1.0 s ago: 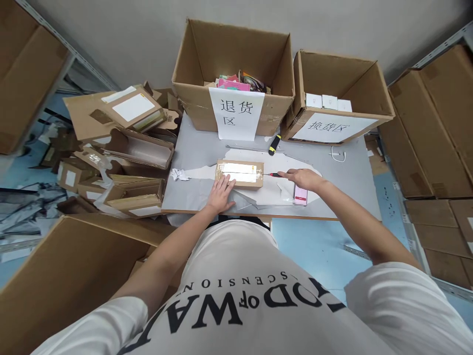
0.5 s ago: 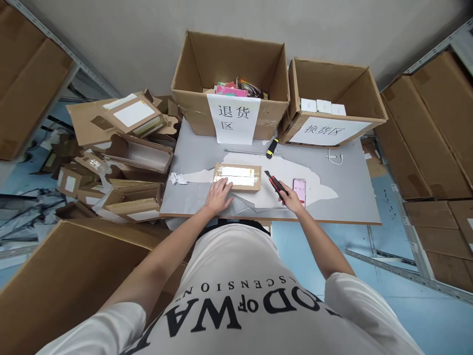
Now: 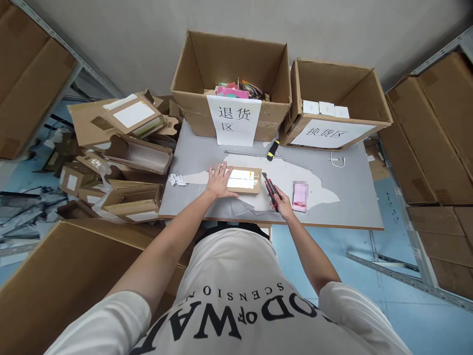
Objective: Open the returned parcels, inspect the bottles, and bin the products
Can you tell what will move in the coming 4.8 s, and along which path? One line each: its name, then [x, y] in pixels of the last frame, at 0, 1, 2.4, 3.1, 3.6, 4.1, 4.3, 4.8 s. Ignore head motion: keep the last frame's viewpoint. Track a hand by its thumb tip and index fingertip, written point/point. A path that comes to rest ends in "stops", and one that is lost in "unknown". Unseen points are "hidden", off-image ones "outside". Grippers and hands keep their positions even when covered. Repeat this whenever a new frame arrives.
red and black utility knife: [271, 192] [270, 189] [272, 204] [272, 195] [270, 197] [267, 201] stops
left hand: [239, 195]/[232, 167] [238, 194]/[232, 168] [238, 195]/[233, 168] [233, 183]/[230, 166] [220, 169]/[223, 165] [212, 162]/[220, 166] [210, 162]/[220, 167] [206, 182]/[216, 181]
right hand: [273, 194]/[274, 185] [273, 190]/[274, 183] [276, 207]/[273, 198] [272, 207]/[272, 195] [267, 209]/[270, 198] [253, 204]/[264, 188] [250, 202]/[261, 186] [256, 168]/[256, 164]

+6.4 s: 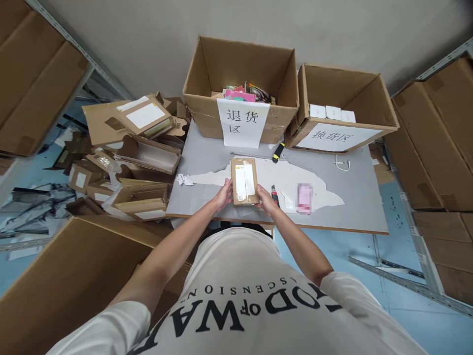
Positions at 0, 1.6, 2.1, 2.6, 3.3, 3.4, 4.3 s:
left hand: [227, 178]/[237, 177] [240, 197]/[235, 166] [239, 197]/[236, 168] stops
right hand: [258, 186]/[253, 184] [274, 209]/[278, 200] [272, 194]/[274, 185] [273, 191]/[274, 183] [277, 195]/[275, 186] [275, 200]/[271, 191] [285, 207]/[286, 195]

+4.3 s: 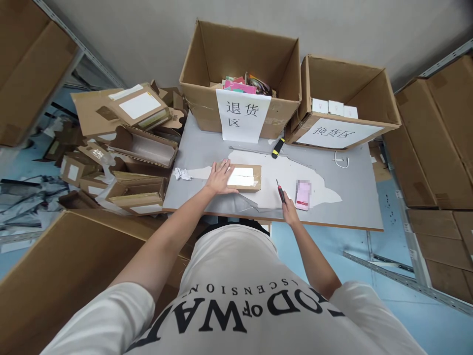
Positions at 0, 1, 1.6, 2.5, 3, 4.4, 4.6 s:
red and black utility knife: [282, 194] [271, 187] stops
left hand: [238, 191]/[234, 165] [235, 204]/[236, 182] [234, 206]/[235, 182] [230, 195]/[232, 176] [214, 188]/[217, 165] [229, 183]/[231, 180] [227, 183]/[229, 180]
right hand: [283, 203]/[285, 192] [270, 191]/[275, 180] [246, 177]/[243, 167] [251, 155]/[253, 145] [237, 185]/[240, 175] [246, 181]/[239, 178] [250, 180]/[248, 180]

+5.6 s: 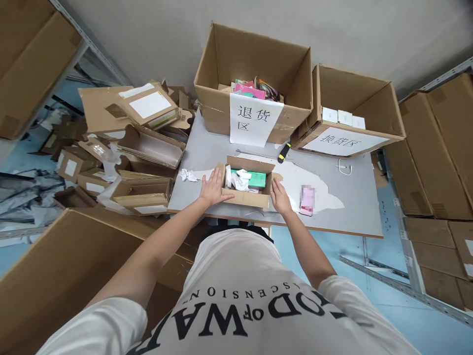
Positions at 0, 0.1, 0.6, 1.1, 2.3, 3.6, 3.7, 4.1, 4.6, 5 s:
small brown cardboard parcel: [247, 182] [247, 182] [247, 179] [247, 179] [246, 176] [245, 179] [246, 179] [248, 179] [245, 178] [242, 164]
crumpled white packing paper: [239, 179] [239, 179] [243, 176] [241, 177] [166, 183] [158, 183] stops
green and white product box: [253, 179] [253, 179] [253, 179] [253, 179] [253, 179] [246, 177] [247, 177] [236, 174] [259, 178] [280, 167]
left hand: [234, 195]/[221, 171] [233, 194]/[222, 171] [242, 184]/[233, 169] [242, 186]/[237, 176] [165, 176]/[152, 162] [224, 190]/[227, 192] [224, 190]/[227, 192] [225, 192]/[226, 192] [221, 189]/[225, 193] [219, 178]/[226, 179]
right hand: [271, 191]/[270, 180] [272, 191]/[270, 181] [248, 185]/[251, 179] [244, 188]/[242, 176] [259, 188]/[258, 179] [231, 180]/[228, 176] [233, 184]/[227, 175] [238, 184]/[230, 169] [257, 185]/[257, 171] [272, 169]/[279, 154]

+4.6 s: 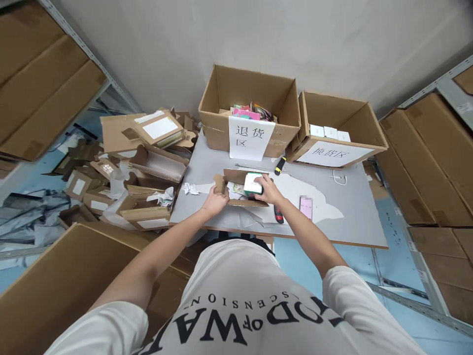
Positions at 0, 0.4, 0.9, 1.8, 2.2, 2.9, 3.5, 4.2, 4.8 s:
small brown cardboard parcel: [244, 188] [240, 176] [237, 166] stops
green and white product box: [253, 184] [267, 170] [276, 182] [258, 200] [258, 200] [255, 205] stops
left hand: [221, 200]/[225, 204] [220, 190]/[225, 191] [221, 183]/[222, 181] [256, 213]/[253, 190] [254, 213]/[253, 193] [251, 210]/[252, 192] [258, 211]/[265, 197] [257, 216]/[257, 207] [255, 221]/[247, 211]
right hand: [255, 195]/[254, 182] [267, 179]/[272, 164] [277, 192]/[284, 178] [261, 210]/[259, 198] [257, 210]/[258, 193] [259, 217]/[257, 209] [262, 211]/[257, 207] [264, 215]/[266, 209] [264, 208]/[265, 206]

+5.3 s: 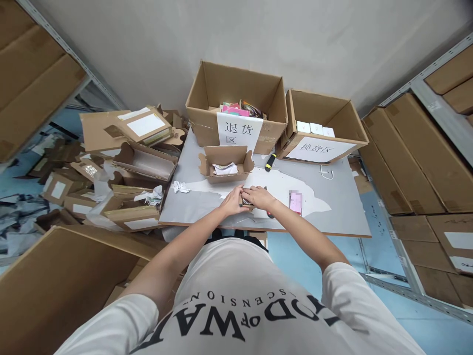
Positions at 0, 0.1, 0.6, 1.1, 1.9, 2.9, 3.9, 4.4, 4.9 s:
green and white product box: [246, 200] [245, 199] [246, 202] [247, 201] [251, 217] stops
cream bottle with silver lid: [246, 197] [245, 197] [247, 199] [258, 185] [265, 176] [256, 180] [255, 175] [256, 177] [249, 175]
left hand: [249, 211]/[245, 194] [249, 210]/[244, 193] [246, 210]/[243, 192] [248, 209]/[245, 188] [265, 203]/[257, 169] [247, 192]/[254, 185] [247, 194]/[248, 184] [255, 199]/[244, 179] [246, 192]/[242, 182]
right hand: [248, 202]/[243, 197] [247, 202]/[242, 196] [251, 203]/[243, 197] [269, 186]/[264, 174] [276, 165]/[280, 155] [270, 156]/[264, 150] [274, 151]/[266, 142] [265, 155]/[263, 149] [272, 156]/[270, 142]

